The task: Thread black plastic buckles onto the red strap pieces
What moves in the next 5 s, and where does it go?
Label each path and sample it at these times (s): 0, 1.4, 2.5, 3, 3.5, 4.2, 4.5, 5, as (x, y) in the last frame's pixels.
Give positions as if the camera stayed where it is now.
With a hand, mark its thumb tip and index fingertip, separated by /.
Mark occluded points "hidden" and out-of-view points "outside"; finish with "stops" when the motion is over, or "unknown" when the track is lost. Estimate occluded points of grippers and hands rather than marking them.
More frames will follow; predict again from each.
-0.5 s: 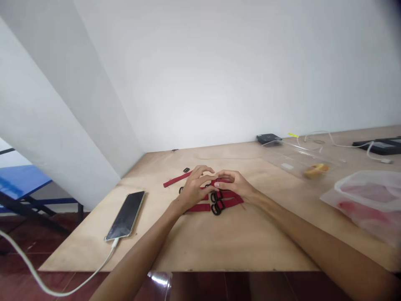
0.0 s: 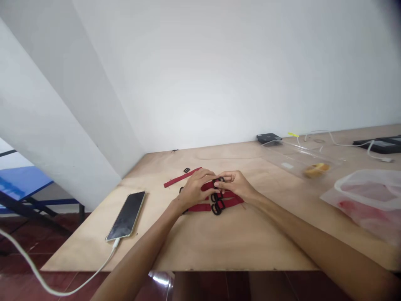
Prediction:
red strap piece: hidden (219, 188) (211, 181) (214, 173) (214, 183) hidden hidden hidden
red strap piece: hidden hidden hidden (197, 191) (197, 191) (198, 191) (212, 184) (215, 183)
black plastic buckle: (219, 180) hidden hidden (247, 195) stops
black plastic buckle: hidden (212, 186) (224, 177) (234, 172) (222, 178) hidden hidden hidden
black plastic buckle: hidden (208, 187) (196, 185) (195, 174) hidden hidden hidden hidden
black plastic buckle: hidden hidden hidden hidden hidden (188, 190) (205, 182) (215, 182)
left hand: (217, 190)/(218, 178) (212, 189)/(215, 182) (209, 184)/(209, 181) (199, 179)/(199, 172) (211, 181)/(212, 183) (190, 192)/(193, 188) (206, 187)/(210, 178) (215, 186)/(218, 178)
right hand: (217, 184)/(216, 180) (223, 181)/(218, 180) (221, 182)/(217, 176) (226, 175)/(227, 174) (219, 180)/(218, 179) (218, 184)/(217, 183) (216, 183)/(216, 183) (216, 182)/(214, 176)

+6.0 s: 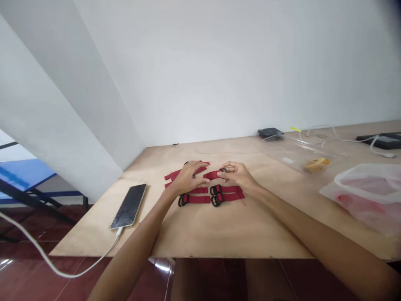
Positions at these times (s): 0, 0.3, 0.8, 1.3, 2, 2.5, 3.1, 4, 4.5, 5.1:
red strap piece: (228, 190) (228, 190) (221, 189) (219, 178) (216, 176) (214, 174) (211, 174) hidden hidden hidden
red strap piece: (199, 191) (199, 191) (199, 191) (199, 191) (199, 191) (199, 191) (199, 191) (214, 183) (218, 180) (209, 180)
black plastic buckle: (213, 191) (213, 191) (213, 190) (208, 177) (208, 176) (208, 175) hidden hidden hidden hidden
black plastic buckle: (218, 189) (218, 189) (219, 189) (214, 178) (223, 175) (229, 170) (225, 169) hidden hidden hidden
black plastic buckle: (184, 191) (184, 191) hidden hidden hidden hidden hidden (205, 180) (212, 179) (215, 179)
left hand: (207, 178)/(206, 168) (200, 168)/(199, 174) (207, 182)/(209, 176) (215, 183)/(216, 174) (214, 180)/(217, 174) (210, 180)/(212, 173) (203, 172)/(202, 176) (206, 185)/(209, 177) (217, 185)/(218, 177) (215, 185)/(217, 176)
right hand: (219, 173)/(221, 170) (224, 167)/(225, 165) (225, 185)/(222, 184) (219, 179)/(219, 178) (220, 178)/(216, 173) (221, 173)/(224, 174) (222, 169)/(225, 172) (213, 182)/(212, 183) (216, 179)/(212, 171) (216, 178)/(217, 175)

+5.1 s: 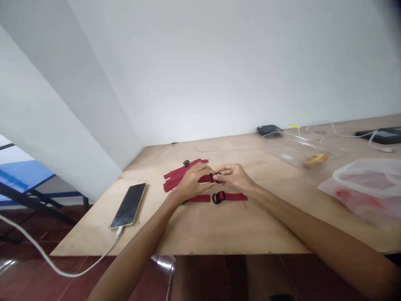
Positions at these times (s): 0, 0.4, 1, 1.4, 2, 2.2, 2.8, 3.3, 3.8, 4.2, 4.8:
red strap piece: (206, 178) (210, 175) (196, 174) hidden hidden hidden hidden hidden hidden hidden hidden
red strap piece: (233, 197) (233, 197) (233, 197) (221, 185) (213, 180) (215, 176) (212, 174) (210, 175) (211, 176) (209, 175) (204, 174)
black plastic buckle: (214, 177) (221, 172) (229, 171) hidden hidden hidden hidden hidden hidden hidden hidden
black plastic buckle: (216, 198) (216, 198) (216, 198) (213, 186) (206, 183) (204, 182) (196, 179) (202, 178) (208, 177) (181, 175) (181, 175)
black plastic buckle: (222, 196) (222, 196) (222, 196) (217, 186) (216, 180) (216, 175) (219, 172) (223, 171) (223, 172) (224, 171) (232, 167)
left hand: (215, 183)/(216, 174) (207, 177)/(208, 171) (198, 183)/(198, 180) (216, 193)/(220, 185) (212, 184)/(214, 176) (214, 182)/(214, 178) (209, 180)/(210, 178) (209, 178)/(207, 177) (211, 182)/(213, 174) (210, 179)/(210, 173) (190, 176)/(188, 180)
right hand: (215, 176)/(216, 173) (217, 172)/(221, 170) (225, 181)/(224, 179) (223, 191)/(220, 188) (218, 180)/(217, 179) (216, 181)/(214, 173) (219, 176)/(219, 170) (219, 176)/(218, 171) (218, 175)/(218, 174) (217, 174)/(220, 173) (227, 168)/(231, 169)

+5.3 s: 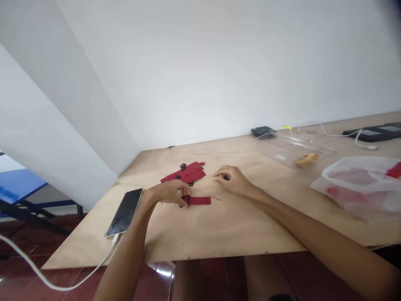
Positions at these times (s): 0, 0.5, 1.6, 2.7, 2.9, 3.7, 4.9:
red strap piece: (198, 201) (210, 183) (206, 174) (190, 179) (190, 179) (194, 179) (207, 183)
black plastic buckle: (182, 201) hidden (189, 174) (189, 189) stops
black plastic buckle: (187, 200) (210, 183) (228, 169) hidden hidden hidden hidden
black plastic buckle: hidden hidden hidden (213, 177) (213, 177) (220, 183) (219, 177)
left hand: (187, 206)/(189, 197) (209, 188)/(212, 179) (196, 181)/(198, 172) (181, 176)/(182, 175) (184, 174)/(185, 175) (190, 179)/(191, 181) (202, 182)/(201, 185)
right hand: (215, 178)/(214, 178) (212, 181)/(212, 182) (218, 172)/(221, 173) (228, 171)/(227, 172) (228, 171)/(226, 173) (220, 187)/(215, 182) (218, 177)/(220, 175)

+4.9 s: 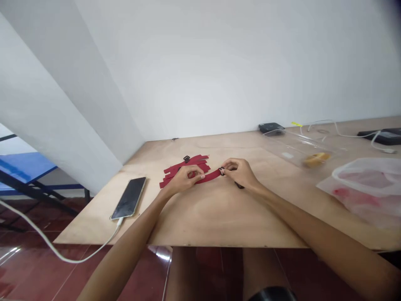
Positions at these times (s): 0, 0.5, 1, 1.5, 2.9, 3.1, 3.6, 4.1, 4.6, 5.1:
red strap piece: (210, 176) (209, 177) (210, 178) (211, 175) (208, 175) (210, 172) (210, 173) (212, 165) (211, 166) (211, 170)
black plastic buckle: (192, 180) (192, 180) (192, 180) (192, 180) (192, 180) (192, 180) (193, 179) (199, 165) (198, 165) (201, 168)
black plastic buckle: (222, 171) (217, 173) (218, 176) (223, 170) (225, 174) (229, 171) (230, 171) (232, 166) (230, 168) (228, 170)
left hand: (204, 175)/(204, 178) (207, 174)/(206, 176) (211, 182)/(212, 172) (208, 177)/(208, 176) (202, 173)/(199, 176) (196, 178)/(195, 175) (195, 181)/(195, 179) (198, 165)/(199, 162) (198, 165)/(199, 161) (202, 169)/(202, 165)
right hand: (221, 171)/(223, 169) (216, 173)/(218, 170) (216, 177)/(216, 170) (217, 175)/(220, 169) (216, 175)/(215, 175) (221, 173)/(218, 172) (221, 174)/(220, 175) (221, 166)/(220, 166) (221, 167)/(218, 166) (219, 170)/(215, 169)

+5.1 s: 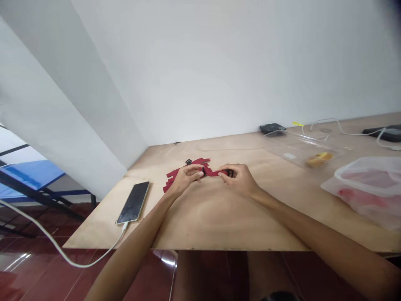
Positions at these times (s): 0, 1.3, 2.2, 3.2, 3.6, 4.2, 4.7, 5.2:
red strap piece: (212, 173) (210, 171) (212, 182) (213, 180) (212, 181) (216, 192) (214, 194) (214, 194)
black plastic buckle: (203, 171) hidden hidden hidden hidden (200, 188) (200, 198) (200, 198)
black plastic buckle: (229, 173) (219, 171) (217, 179) hidden hidden (205, 190) (204, 195) (204, 195)
left hand: (204, 173)/(204, 168) (193, 171)/(201, 167) (211, 183)/(208, 188) (215, 182)/(208, 182) (217, 189)/(216, 177) (211, 199)/(209, 189) (186, 170)/(187, 174) (195, 182)/(193, 178)
right hand: (220, 173)/(217, 172) (218, 176)/(216, 168) (215, 187)/(211, 177) (214, 181)/(216, 181) (213, 181)/(216, 182) (231, 163)/(233, 165) (233, 174)/(230, 174) (233, 175)/(232, 174)

